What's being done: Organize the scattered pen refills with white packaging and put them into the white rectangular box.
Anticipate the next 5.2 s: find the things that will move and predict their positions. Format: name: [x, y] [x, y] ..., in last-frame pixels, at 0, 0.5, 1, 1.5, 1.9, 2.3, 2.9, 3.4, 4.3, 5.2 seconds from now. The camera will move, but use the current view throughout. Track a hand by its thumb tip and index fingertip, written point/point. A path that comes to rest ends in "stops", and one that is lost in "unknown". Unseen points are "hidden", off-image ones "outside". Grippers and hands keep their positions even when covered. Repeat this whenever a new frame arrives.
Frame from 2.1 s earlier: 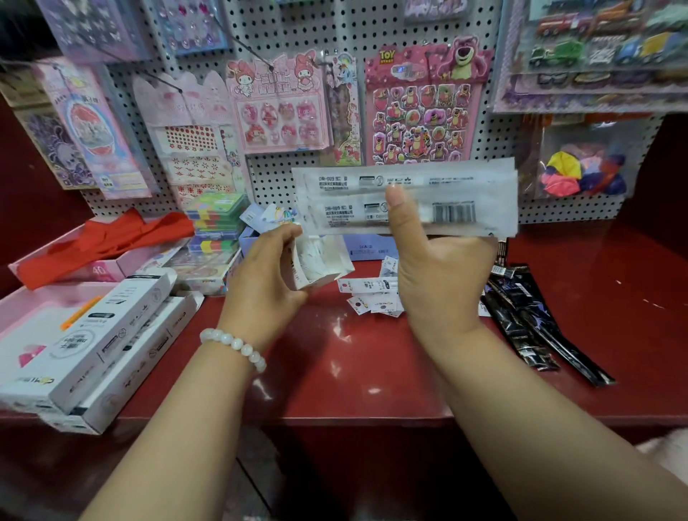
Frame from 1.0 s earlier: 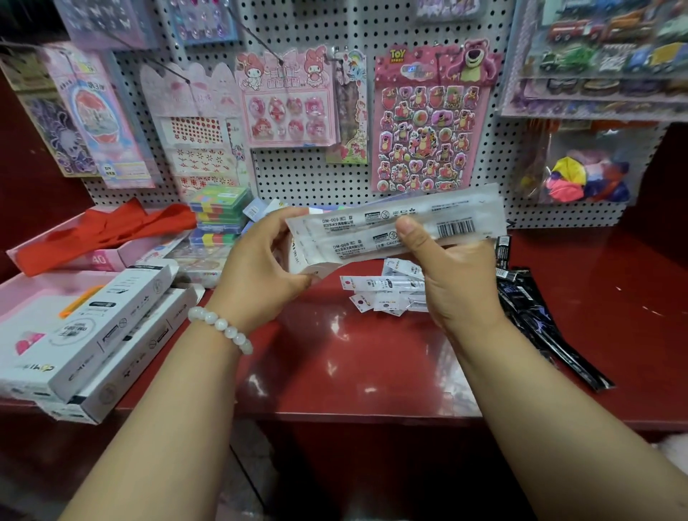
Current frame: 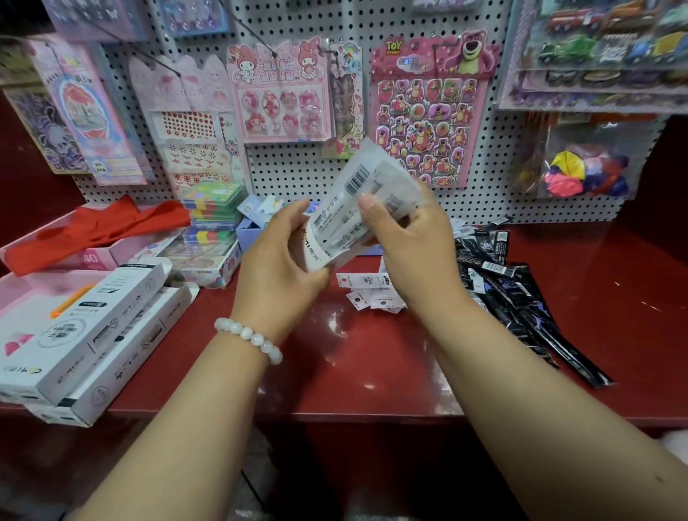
white rectangular refill box: [313, 249] [308, 272] [308, 271] [310, 267] [307, 260] [316, 274] [320, 274] [316, 277] [314, 281] [317, 276]
bunch of white-packaged pen refills: [360, 204] [306, 168] [286, 199] hidden hidden hidden hidden hidden hidden hidden
left hand: [335, 263]/[313, 199] [345, 265]/[292, 217] [336, 259]/[281, 232] [337, 260]/[281, 232] [337, 242]/[267, 198] [313, 227]/[302, 207] [306, 208]/[280, 171] [300, 206]/[294, 216] [299, 213]/[296, 195] [310, 268]/[293, 220]
right hand: [358, 197]/[364, 190] [305, 198]/[314, 195] [292, 203]/[291, 187] [299, 204]/[283, 186] [304, 202]/[312, 161] [314, 205]/[315, 209] [311, 190]/[308, 182] [318, 205]/[317, 205] [314, 208]/[316, 208] [322, 268]/[329, 203]

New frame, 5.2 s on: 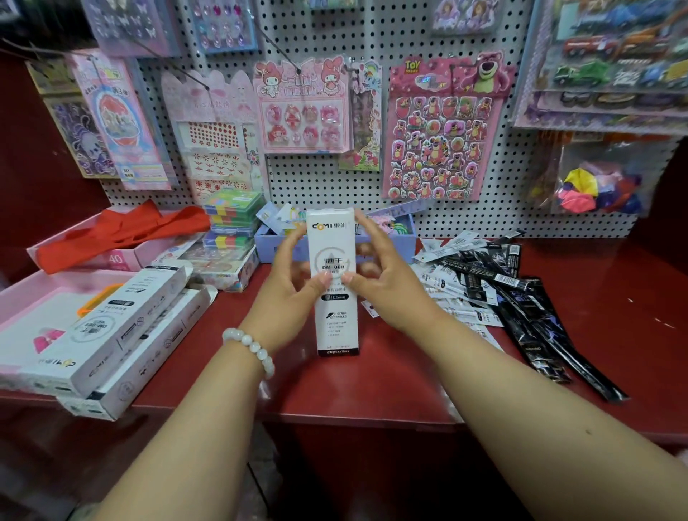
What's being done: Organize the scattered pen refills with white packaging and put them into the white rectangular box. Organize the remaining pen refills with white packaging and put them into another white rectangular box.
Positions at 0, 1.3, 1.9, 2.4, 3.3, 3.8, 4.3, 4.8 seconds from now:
white rectangular refill box: [334, 283] [279, 291] [270, 297] stops
white rectangular refill box: [110, 328] [110, 328] [125, 306] [323, 323] [354, 308] stops
bunch of white-packaged pen refills: [451, 292] [451, 292] [451, 292] [451, 292] [449, 297] [448, 306] [427, 301] [441, 290]
left hand: [329, 275]/[314, 228] [277, 294]/[257, 275] [143, 315]/[137, 287] [334, 289]/[320, 267] [418, 287]/[403, 299] [450, 307]/[421, 313] [436, 310]/[419, 312] [442, 311]/[429, 290]
right hand: [341, 274]/[350, 213] [329, 319]/[326, 314] [315, 338]/[317, 322] [387, 300]/[395, 316] [474, 281]/[451, 301] [478, 260]/[434, 292] [460, 269]/[443, 300] [423, 270]/[433, 275]

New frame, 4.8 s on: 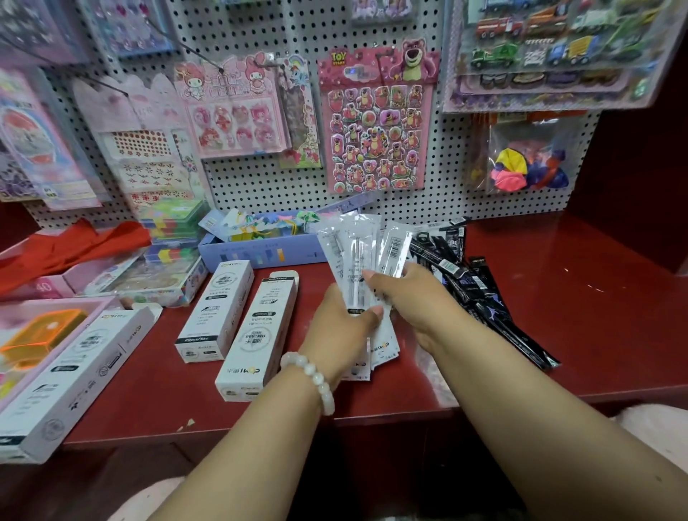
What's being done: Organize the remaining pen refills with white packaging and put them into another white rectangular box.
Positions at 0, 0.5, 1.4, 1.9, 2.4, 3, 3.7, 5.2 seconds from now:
white rectangular refill box: [259, 334] [259, 334] [259, 334] [259, 334] [276, 303] [279, 304] [267, 305] [285, 292]
bunch of white-packaged pen refills: [363, 285] [359, 258] [371, 274] [368, 258] [403, 230] [410, 209] [394, 219] hidden
left hand: [382, 303]/[368, 283] [372, 292]/[380, 251] [390, 316]/[397, 295] [377, 295]/[370, 278] [301, 321]/[298, 249] [310, 323]/[322, 248] [308, 308]/[313, 224] [319, 304]/[311, 217]
right hand: [358, 265]/[378, 267] [346, 277]/[354, 244] [342, 278]/[344, 240] [339, 264]/[344, 249] [389, 213]/[402, 218] [413, 182]/[413, 194] [384, 203]/[392, 211] [375, 190]/[341, 204]

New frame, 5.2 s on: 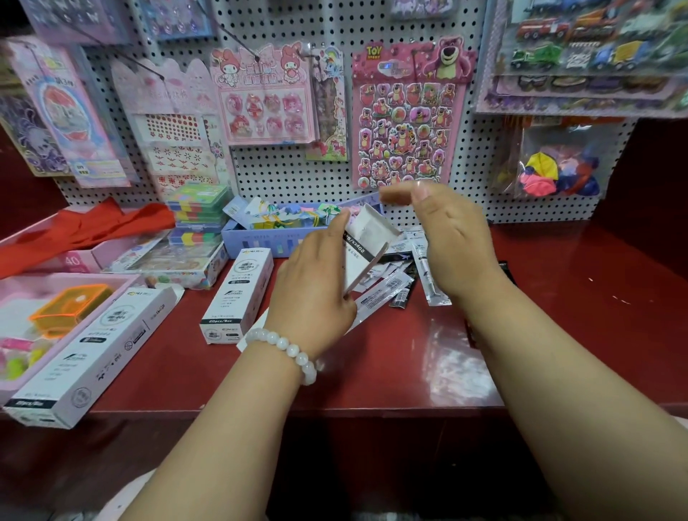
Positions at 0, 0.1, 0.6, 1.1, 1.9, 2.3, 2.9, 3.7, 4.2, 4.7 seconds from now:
white rectangular refill box: [317, 279] [318, 281] [282, 290] [266, 315] stops
bunch of white-packaged pen refills: [382, 292] [382, 292] [382, 292] [393, 279] [396, 290] [386, 290] [397, 305] [353, 282] [356, 282] [350, 284]
small bunch of white-packaged pen refills: hidden hidden hidden hidden [412, 239] [412, 239] [412, 239] [412, 239] [388, 263] [385, 272]
black-packaged pen refill: hidden hidden [399, 247] [399, 247] [399, 247] [399, 247] [399, 247] [396, 275] [437, 299] [437, 299]
left hand: [345, 295]/[344, 208] [347, 296]/[342, 209] [315, 289]/[304, 235] [365, 294]/[349, 279] [399, 276]/[383, 288] [387, 285]/[377, 305] [400, 302]/[413, 304] [354, 285]/[359, 282] stops
right hand: [415, 184]/[377, 196] [402, 193]/[364, 214] [464, 227]/[432, 251] [423, 272]/[423, 287] [402, 284]/[383, 295] [407, 277]/[403, 292] [392, 269]/[387, 286] [413, 267]/[402, 267] [410, 268]/[385, 261] [405, 274]/[372, 263]

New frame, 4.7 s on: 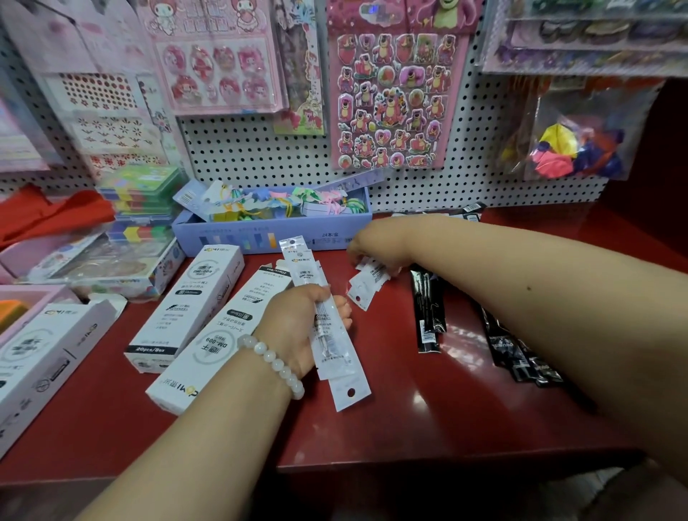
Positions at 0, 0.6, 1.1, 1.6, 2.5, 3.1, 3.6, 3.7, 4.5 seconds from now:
white rectangular refill box: [221, 338] [221, 338] [221, 338] [221, 338] [221, 338] [221, 338] [221, 338] [221, 338] [272, 291]
bunch of white-packaged pen refills: [325, 322] [325, 320] [332, 319] [349, 293] [353, 267] [375, 254] [387, 267] [388, 263] [451, 186]
small bunch of white-packaged pen refills: [373, 274] [396, 149] [378, 254] [355, 265] hidden hidden hidden hidden hidden
left hand: [332, 294]/[338, 290] [336, 292]/[341, 290] [336, 282]/[350, 285] [344, 253]/[380, 271] [376, 298]/[383, 269] [385, 305]/[387, 312] [383, 332]/[370, 319] [369, 323]/[356, 295] [305, 297]/[305, 204]
right hand: [395, 273]/[356, 259] [395, 116]/[393, 121] [376, 209]/[377, 207] [351, 225]/[353, 225] [333, 262]/[344, 221] [329, 237]/[375, 231] [362, 280]/[361, 265] [361, 273]/[367, 257] [444, 161]/[460, 151]

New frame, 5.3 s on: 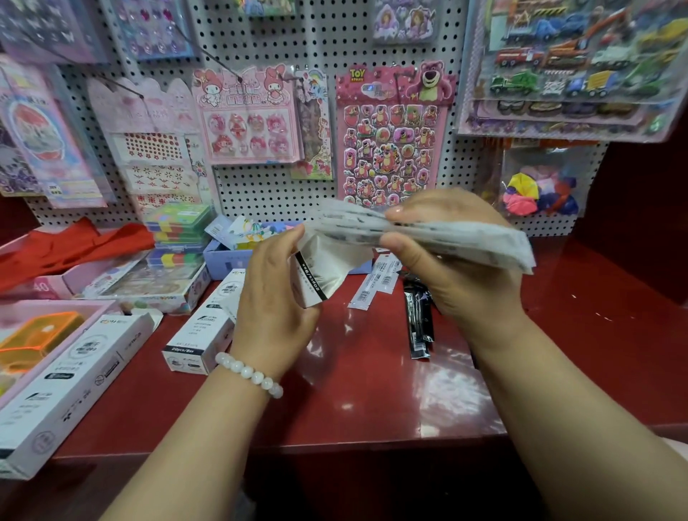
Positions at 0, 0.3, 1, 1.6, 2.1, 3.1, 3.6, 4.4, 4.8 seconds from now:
white rectangular refill box: [301, 279] [294, 279] [301, 282] [296, 288] [300, 285] [265, 325] stops
bunch of white-packaged pen refills: [425, 234] [384, 270] [419, 215] [367, 230] hidden hidden hidden hidden hidden
white-packaged pen refills: [376, 279] [376, 279] [376, 279] [376, 279] [376, 279] [376, 279] [406, 241] [404, 218] [384, 231]
white-packaged pen refill: hidden hidden hidden hidden hidden [438, 252] [425, 251] [437, 236] [423, 209]
left hand: [306, 297]/[298, 225] [310, 293]/[284, 221] [316, 294]/[303, 226] [325, 300]/[306, 222] [334, 300]/[307, 226] [359, 278]/[357, 281] [395, 278]/[378, 277] [380, 257]/[383, 247] [379, 223]/[382, 243]
right hand: [388, 227]/[395, 211] [357, 273]/[357, 253] [387, 220]/[393, 206] [339, 239]/[349, 200] [354, 248]/[328, 245] [454, 245]/[462, 256] [424, 262]/[439, 258] [420, 210]/[436, 227] [402, 171]/[411, 186]

